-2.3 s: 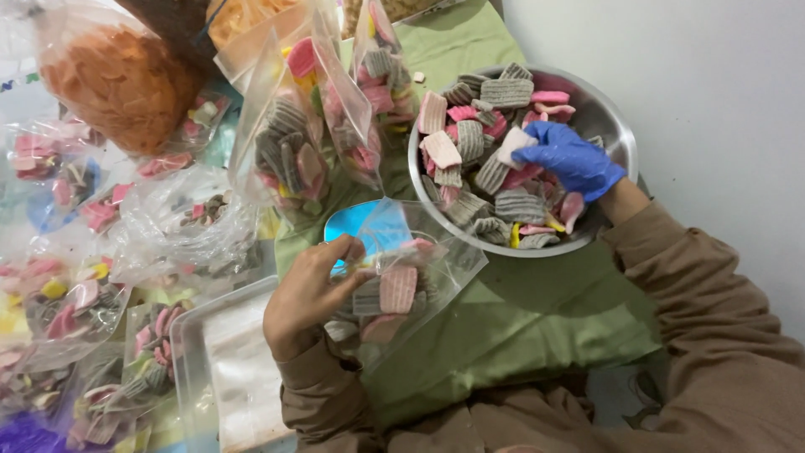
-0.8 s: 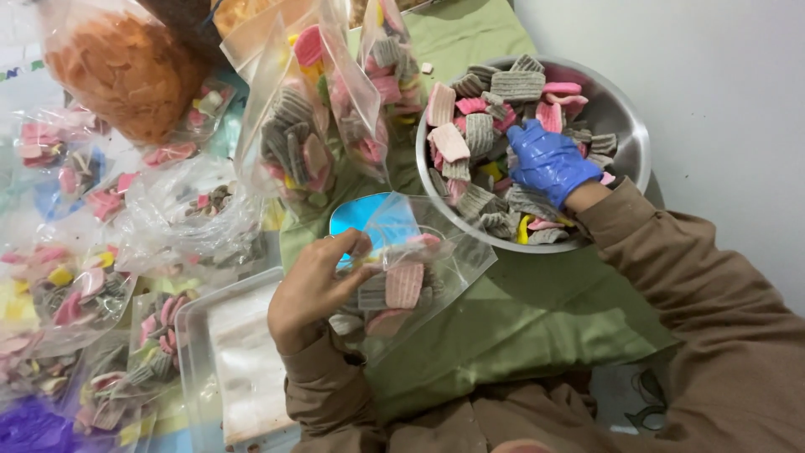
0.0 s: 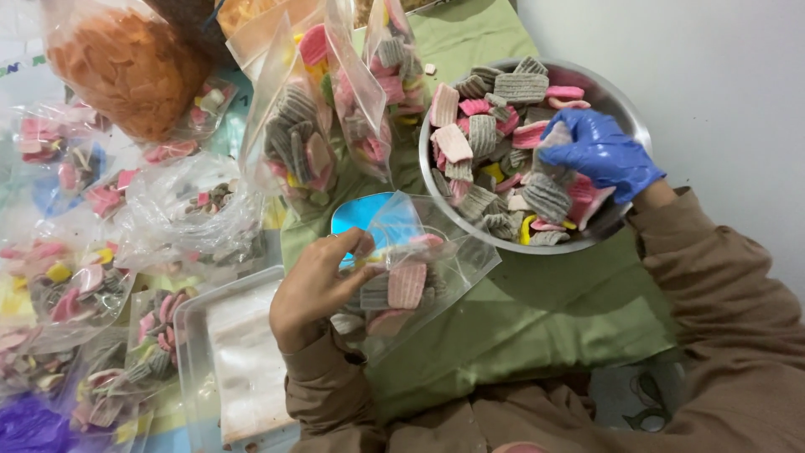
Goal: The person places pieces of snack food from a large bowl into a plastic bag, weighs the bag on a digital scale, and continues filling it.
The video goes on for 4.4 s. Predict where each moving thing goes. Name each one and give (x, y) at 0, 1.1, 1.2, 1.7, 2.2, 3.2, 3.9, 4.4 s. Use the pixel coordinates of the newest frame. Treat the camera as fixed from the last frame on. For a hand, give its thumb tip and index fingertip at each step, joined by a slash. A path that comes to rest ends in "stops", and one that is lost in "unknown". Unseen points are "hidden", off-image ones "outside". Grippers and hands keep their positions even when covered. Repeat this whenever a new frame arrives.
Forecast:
clear zip bag of snacks: (407, 277) (411, 277) (410, 275) (411, 278) (407, 278) (393, 285) (403, 276) (403, 282)
white-edged pink cracker: (555, 141) (441, 231) (439, 229) (443, 233) (438, 233) hidden (453, 260) (449, 262)
left hand: (380, 273)/(369, 256) (379, 273)/(369, 253) (377, 271)/(367, 253) (380, 274)/(369, 256) (374, 274)/(365, 257) (379, 285)/(369, 235) (363, 243)/(366, 239) (342, 239)/(350, 245)
right hand: (534, 160)/(537, 147) (519, 162)/(512, 147) (513, 169)/(512, 153) (508, 165)/(496, 159) (490, 167)/(498, 150) (422, 261)/(413, 262) (488, 237)/(478, 202) (522, 165)/(520, 156)

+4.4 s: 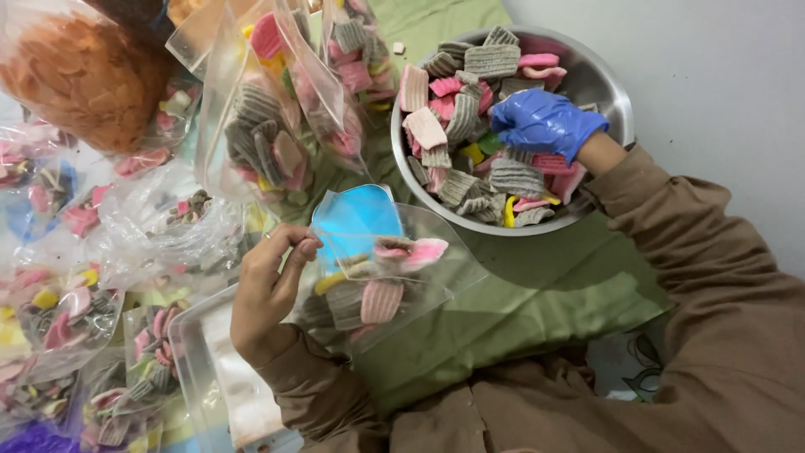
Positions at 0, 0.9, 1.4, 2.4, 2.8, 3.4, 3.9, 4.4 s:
clear zip bag of snacks: (380, 277) (376, 274) (375, 273) (374, 272) (376, 269) (365, 268) (371, 269) (358, 272)
grey ridged cracker: hidden hidden hidden hidden hidden (381, 232) (396, 241) (388, 246)
left hand: (311, 240)/(321, 245) (302, 242)/(313, 245) (301, 240)/(312, 245) (300, 238)/(309, 242) (303, 236)/(313, 240) (297, 240)/(309, 244) stops
right hand: (497, 139)/(494, 130) (517, 106)/(531, 116) (471, 99)/(458, 84) (435, 137)/(433, 145) (463, 146)/(461, 124) (405, 229)/(383, 208) (479, 109)/(464, 97) (440, 130)/(431, 114)

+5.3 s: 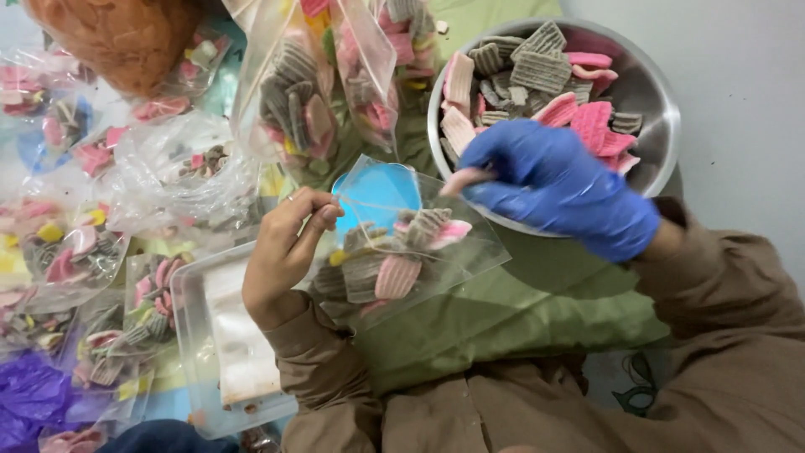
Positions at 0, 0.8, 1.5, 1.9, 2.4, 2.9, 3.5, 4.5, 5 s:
clear zip bag of snacks: (400, 249) (403, 248) (401, 248) (401, 248) (403, 251) (394, 251) (374, 243) (373, 159) (378, 167)
pale pink ridged cracker: (463, 180) (409, 217) (408, 219) (408, 219) (412, 220) (406, 223) (375, 213) (364, 134) (370, 156)
white-edged pink cracker: (452, 233) (455, 230) (452, 232) (453, 231) (456, 234) (449, 237) (426, 216) hidden hidden
grey ridged cracker: (426, 226) (436, 220) (434, 221) (435, 220) (439, 222) (431, 227) (407, 210) hidden hidden
grey ridged cracker: hidden hidden hidden hidden hidden (459, 160) (357, 235) hidden hidden
left hand: (330, 209)/(338, 216) (332, 208)/(338, 219) (329, 209)/(338, 214) (330, 211)/(339, 215) (332, 212)/(340, 217) (326, 214)/(335, 219) (308, 204)/(318, 208) (260, 194)/(267, 137) (280, 153)/(307, 135)
right hand: (455, 194)/(461, 171) (519, 106)/(501, 91) (542, 109)/(536, 102) (559, 77)/(533, 92) (494, 119)/(499, 115) (444, 184)/(453, 143) (459, 233)/(462, 183) (432, 137)/(451, 97) (459, 178)/(459, 183)

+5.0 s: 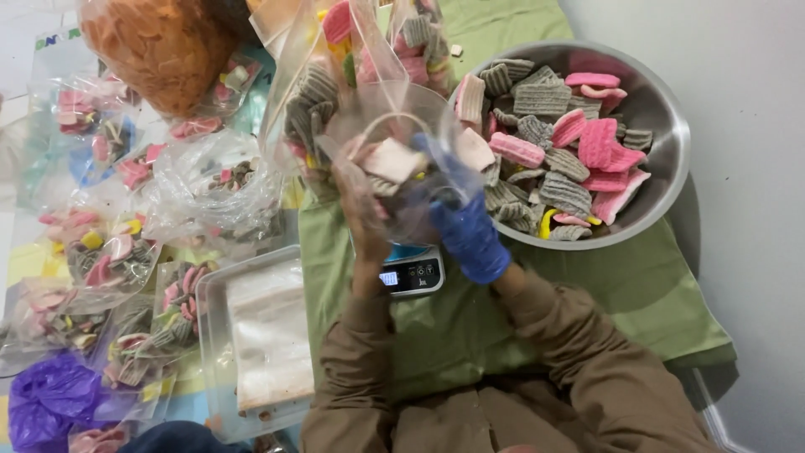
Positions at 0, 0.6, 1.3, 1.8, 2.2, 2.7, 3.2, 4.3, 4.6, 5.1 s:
clear zip bag of snacks: (400, 170) (398, 209) (412, 259) (429, 263) (435, 267) (438, 269) (433, 263) (399, 279) (387, 291) (380, 300)
pale pink ridged cracker: (392, 160) (382, 199) (374, 257) (413, 251) (424, 259) (422, 262) (424, 254) (398, 269) (399, 281) (399, 283)
pink and white ridged cracker: hidden hidden hidden hidden hidden hidden (466, 189) (520, 164) stops
left hand: (310, 154)/(334, 141) (400, 263)/(355, 136) (379, 210)/(393, 208) (412, 219)/(418, 212) (423, 223)/(427, 224) (421, 223)/(426, 228) (411, 211)/(412, 228) (417, 228)/(408, 243) (425, 241)/(411, 244) (415, 250)/(414, 251)
right hand: (477, 181)/(478, 187) (470, 181)/(462, 191) (487, 187)/(470, 153) (486, 228)/(493, 227) (515, 212)/(514, 192) (484, 233)/(467, 212) (492, 202)/(494, 186) (429, 291)/(423, 254) (412, 288)/(413, 263) (407, 279)/(413, 261)

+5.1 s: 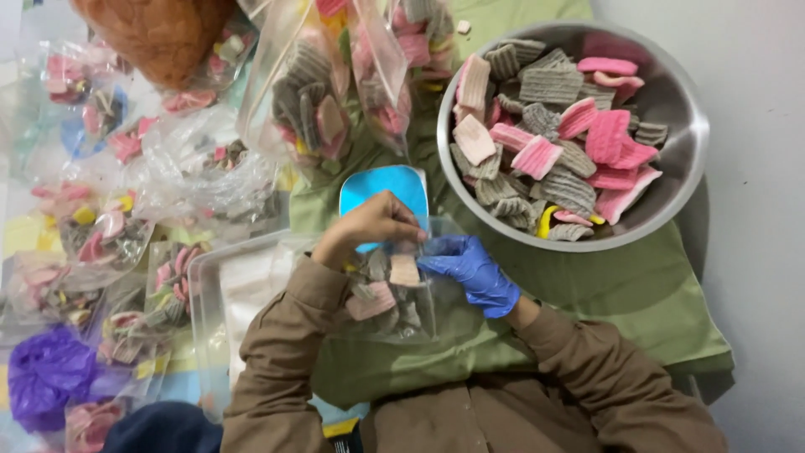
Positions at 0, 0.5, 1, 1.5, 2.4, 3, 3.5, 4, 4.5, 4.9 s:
pale pink ridged cracker: (404, 269) (409, 273) (413, 292) (386, 255) (380, 254) hidden hidden hidden hidden hidden
left hand: (422, 237)/(421, 238) (421, 228)/(422, 226) (434, 260)/(431, 256) (391, 206)/(392, 210) (384, 203)/(384, 203) (403, 240)/(396, 242) (408, 224)/(398, 232) (418, 251)/(416, 241) (421, 250)/(420, 251) (426, 251)/(422, 254)
right hand: (412, 266)/(419, 248) (421, 263)/(427, 249) (415, 277)/(424, 261) (420, 295)/(423, 279) (415, 294)/(417, 283) (411, 287)/(415, 287) (402, 269)/(407, 258) (413, 271)/(418, 254) (407, 282)/(414, 267) (424, 270)/(428, 260)

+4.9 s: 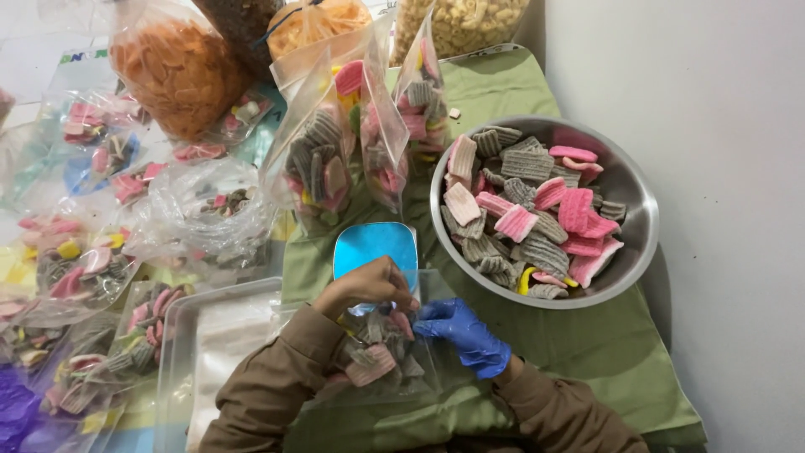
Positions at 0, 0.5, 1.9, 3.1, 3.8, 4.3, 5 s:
clear zip bag of snacks: (381, 346) (382, 350) (380, 347) (385, 344) (377, 332) (380, 330) (380, 327)
left hand: (414, 310)/(410, 312) (418, 319)/(414, 317) (415, 309)/(415, 306) (413, 295)/(412, 300) (401, 277)/(397, 287) (402, 274)/(396, 284) (403, 274)/(397, 279)
right hand: (409, 330)/(414, 320) (415, 324)/(413, 320) (412, 319)/(417, 309) (420, 328)/(421, 320) (440, 356)/(436, 354) (436, 364)/(432, 344) (429, 358)/(424, 332)

